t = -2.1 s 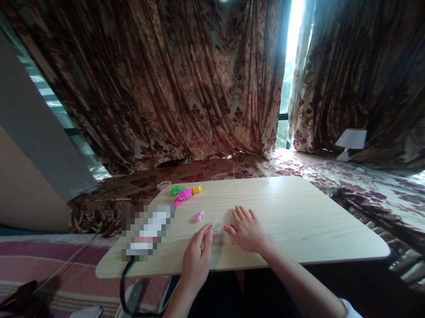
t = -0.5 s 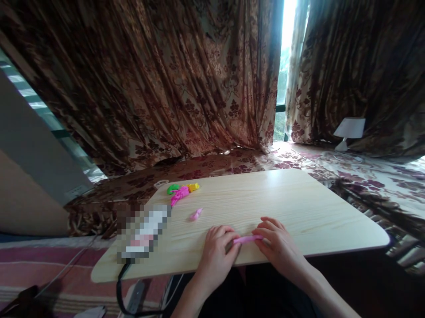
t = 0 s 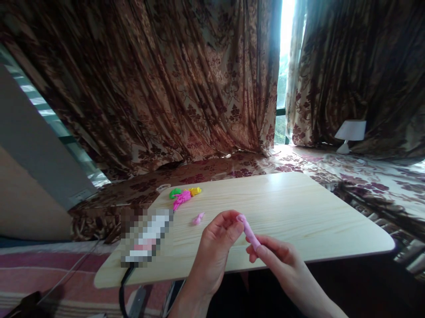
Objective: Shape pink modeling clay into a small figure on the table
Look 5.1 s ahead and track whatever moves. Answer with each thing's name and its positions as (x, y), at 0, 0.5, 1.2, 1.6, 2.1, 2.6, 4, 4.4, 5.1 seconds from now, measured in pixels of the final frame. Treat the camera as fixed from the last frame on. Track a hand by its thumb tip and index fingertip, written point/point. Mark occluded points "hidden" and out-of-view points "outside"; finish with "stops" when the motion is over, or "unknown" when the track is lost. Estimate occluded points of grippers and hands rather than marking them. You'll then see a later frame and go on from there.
long pink clay roll: (249, 232) (249, 229) (249, 232) (249, 236) (250, 241) (257, 217) (254, 220) stops
small pink clay piece: (200, 217) (200, 217) (200, 217) (200, 217) (200, 217) hidden (227, 233) (233, 241) (234, 239)
left hand: (240, 224)/(241, 215) (246, 224)/(248, 215) (252, 223)/(253, 218) (251, 226)/(248, 215) (241, 225)/(250, 222) (209, 214)/(209, 209) (221, 232)/(229, 234) (229, 238)/(236, 240) (230, 238)/(233, 233)
right hand: (257, 244)/(250, 257) (255, 246)/(244, 258) (255, 244)/(249, 276) (253, 246)/(245, 266) (252, 250)/(244, 273) (260, 225)/(258, 221) (230, 233)/(228, 236) (237, 245)/(232, 247) (238, 243)/(230, 235)

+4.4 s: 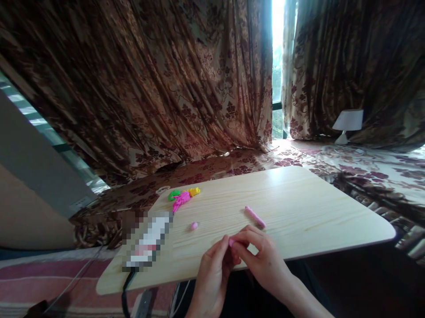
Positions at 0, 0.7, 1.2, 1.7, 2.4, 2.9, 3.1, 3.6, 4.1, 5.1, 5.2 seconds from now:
left hand: (228, 238)/(235, 239) (229, 238)/(232, 232) (232, 242)/(236, 239) (231, 242)/(237, 240) (230, 243)/(236, 237) (215, 241)/(219, 235) (218, 243)/(222, 237) (204, 240)/(210, 231) (204, 240)/(210, 231) (201, 240)/(207, 230) (201, 240)/(207, 230)
right hand: (236, 245)/(231, 247) (237, 243)/(229, 235) (238, 238)/(232, 240) (236, 240)/(230, 241) (236, 249)/(227, 246) (238, 251)/(231, 253) (230, 242)/(221, 237) (217, 260)/(221, 231) (219, 264)/(223, 234) (221, 282)/(222, 244) (224, 295)/(223, 251)

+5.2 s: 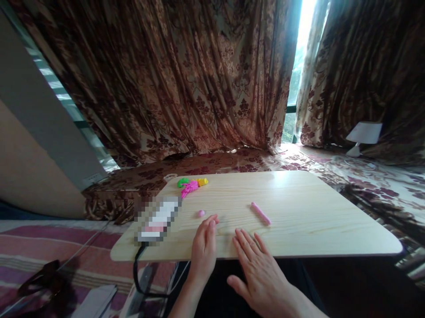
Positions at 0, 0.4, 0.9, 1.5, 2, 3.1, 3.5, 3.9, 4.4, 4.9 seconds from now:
small pink clay piece: hidden hidden (246, 245) (250, 243) (256, 243) (259, 247) (256, 245) (256, 246) (254, 241) (253, 240)
left hand: (212, 224)/(216, 217) (212, 223)/(217, 217) (239, 245)/(242, 241) (247, 246)/(251, 244) (250, 244)/(254, 244) (255, 250)/(258, 256) (253, 250)/(257, 245) (251, 250)/(257, 253) (248, 240)/(259, 240) (251, 245)/(257, 235)
right hand: (230, 275)/(230, 237) (223, 243)/(228, 218) (252, 258)/(237, 226) (253, 246)/(249, 244) (258, 246)/(252, 245) (263, 248)/(258, 255) (263, 246)/(259, 254) (262, 249)/(259, 252) (260, 244)/(253, 241) (260, 246)/(251, 235)

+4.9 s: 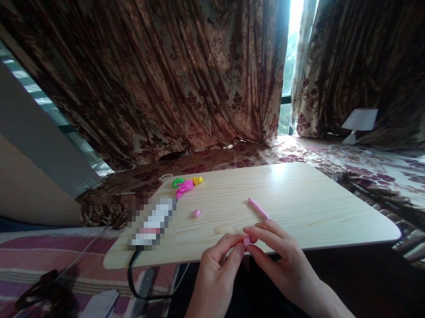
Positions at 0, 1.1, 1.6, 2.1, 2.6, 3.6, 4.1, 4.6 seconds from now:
small pink clay piece: (247, 241) (244, 249) (249, 246) (246, 242) hidden hidden hidden hidden
left hand: (245, 247)/(251, 235) (240, 244)/(248, 259) (243, 241)/(250, 257) (242, 243)/(247, 239) (240, 234)/(248, 225) (209, 226)/(232, 209) (214, 225)/(234, 207) (214, 223)/(229, 204)
right hand: (254, 247)/(244, 237) (250, 256)/(241, 253) (252, 250)/(245, 250) (252, 244)/(244, 245) (247, 239)/(235, 235) (207, 232)/(211, 196) (202, 236)/(205, 198) (197, 236)/(203, 198)

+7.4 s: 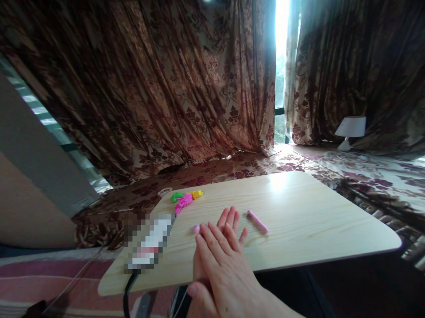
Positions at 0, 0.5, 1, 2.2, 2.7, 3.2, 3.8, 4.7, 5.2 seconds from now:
right hand: (195, 287)/(196, 235) (193, 293)/(191, 242) (194, 283)/(193, 236) outside/(172, 253) (174, 305)/(174, 244) (200, 246)/(203, 210) (236, 205)/(233, 190) (247, 252)/(237, 245) (248, 254)/(241, 255)

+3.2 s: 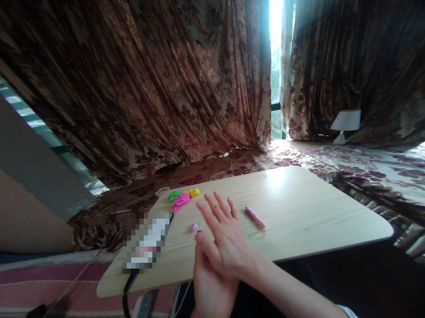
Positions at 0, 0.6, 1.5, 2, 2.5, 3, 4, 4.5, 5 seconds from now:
left hand: (203, 234)/(221, 214) (243, 248)/(240, 228) (232, 243)/(237, 243) (233, 245)/(238, 248) (231, 244)/(239, 251) (233, 244)/(240, 253) (229, 243)/(240, 251) (234, 244)/(242, 259) (234, 246)/(238, 251)
right hand: (195, 244)/(197, 209) (232, 202)/(228, 187) (242, 248)/(232, 242) (243, 250)/(236, 252) (242, 258)/(232, 246) (243, 255)/(237, 256) (243, 257)/(234, 241) (244, 253)/(238, 257) (244, 254)/(233, 247)

